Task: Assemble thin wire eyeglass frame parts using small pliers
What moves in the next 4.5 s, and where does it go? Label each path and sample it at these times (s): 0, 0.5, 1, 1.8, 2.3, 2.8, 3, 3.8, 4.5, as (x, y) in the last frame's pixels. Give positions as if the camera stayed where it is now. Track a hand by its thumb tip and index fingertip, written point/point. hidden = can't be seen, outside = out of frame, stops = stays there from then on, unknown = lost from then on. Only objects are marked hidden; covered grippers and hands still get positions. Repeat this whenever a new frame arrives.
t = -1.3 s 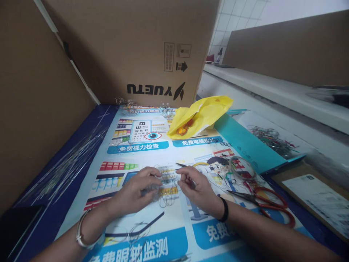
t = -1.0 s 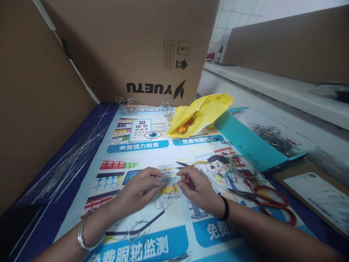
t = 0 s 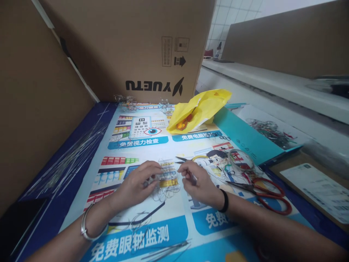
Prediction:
looped thin silver wire assembly: (166, 180) (164, 180) (164, 180) (167, 183) (170, 177) stops
left hand: (156, 181)/(164, 174) (147, 168)/(150, 168) (150, 183)/(157, 175) (155, 185)/(157, 182) (163, 178)/(162, 174) (161, 172)/(159, 162) (161, 173)/(161, 165) (164, 172)/(162, 179) (163, 171)/(160, 176)
right hand: (186, 180)/(180, 174) (182, 173)/(178, 171) (180, 175)/(177, 173) (178, 178)/(176, 179) (180, 172)/(181, 175) (182, 168)/(183, 172) stops

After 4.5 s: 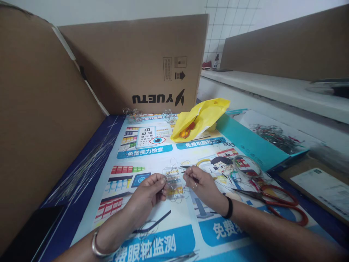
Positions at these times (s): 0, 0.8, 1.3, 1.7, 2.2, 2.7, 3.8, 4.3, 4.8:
left hand: (167, 179)/(165, 184) (165, 177)/(168, 177) (165, 176)/(168, 179) (165, 177)/(168, 179) (165, 176)/(167, 179) (165, 178)/(167, 180) (165, 178)/(167, 181) (164, 182)/(162, 175) (163, 186)/(162, 174)

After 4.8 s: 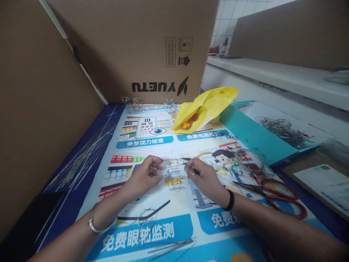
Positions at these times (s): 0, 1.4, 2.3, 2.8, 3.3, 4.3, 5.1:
left hand: (163, 177)/(162, 165) (162, 178)/(161, 171) (160, 175)/(161, 169) (160, 174)/(161, 169) (158, 161)/(165, 161) (174, 164)/(179, 158) (178, 165)/(181, 159)

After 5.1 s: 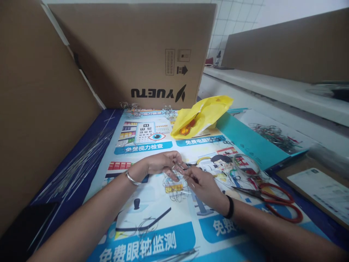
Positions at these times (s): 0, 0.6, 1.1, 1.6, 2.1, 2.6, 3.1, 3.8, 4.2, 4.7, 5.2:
left hand: (179, 170)/(182, 164) (176, 166)/(181, 161) (175, 168)/(179, 161) (175, 168)/(178, 163) (171, 169)/(178, 162) (174, 170)/(178, 163) (173, 168)/(178, 162) (171, 174)/(176, 164) (170, 173)/(174, 165) (170, 175)/(174, 167) (170, 175)/(172, 169)

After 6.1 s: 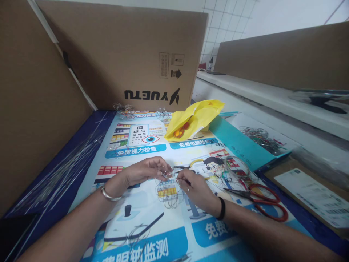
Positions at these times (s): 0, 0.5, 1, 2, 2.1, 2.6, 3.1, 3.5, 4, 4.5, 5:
left hand: (164, 180)/(166, 171) (164, 180)/(167, 171) (164, 179)/(167, 170) (163, 178)/(166, 172) (163, 178)/(167, 172) (163, 178)/(167, 171) (163, 167)/(165, 168) stops

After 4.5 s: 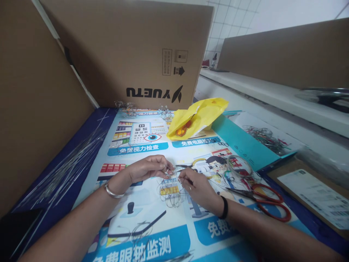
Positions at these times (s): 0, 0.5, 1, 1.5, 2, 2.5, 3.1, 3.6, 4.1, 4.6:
left hand: (165, 167)/(167, 168) (165, 168)/(166, 169) (164, 170)/(164, 171) (165, 171)/(162, 172) (164, 171)/(164, 172) (164, 170)/(164, 171) (165, 172)/(167, 171) (164, 176)/(168, 168) (163, 181)/(171, 168) (161, 184)/(169, 171)

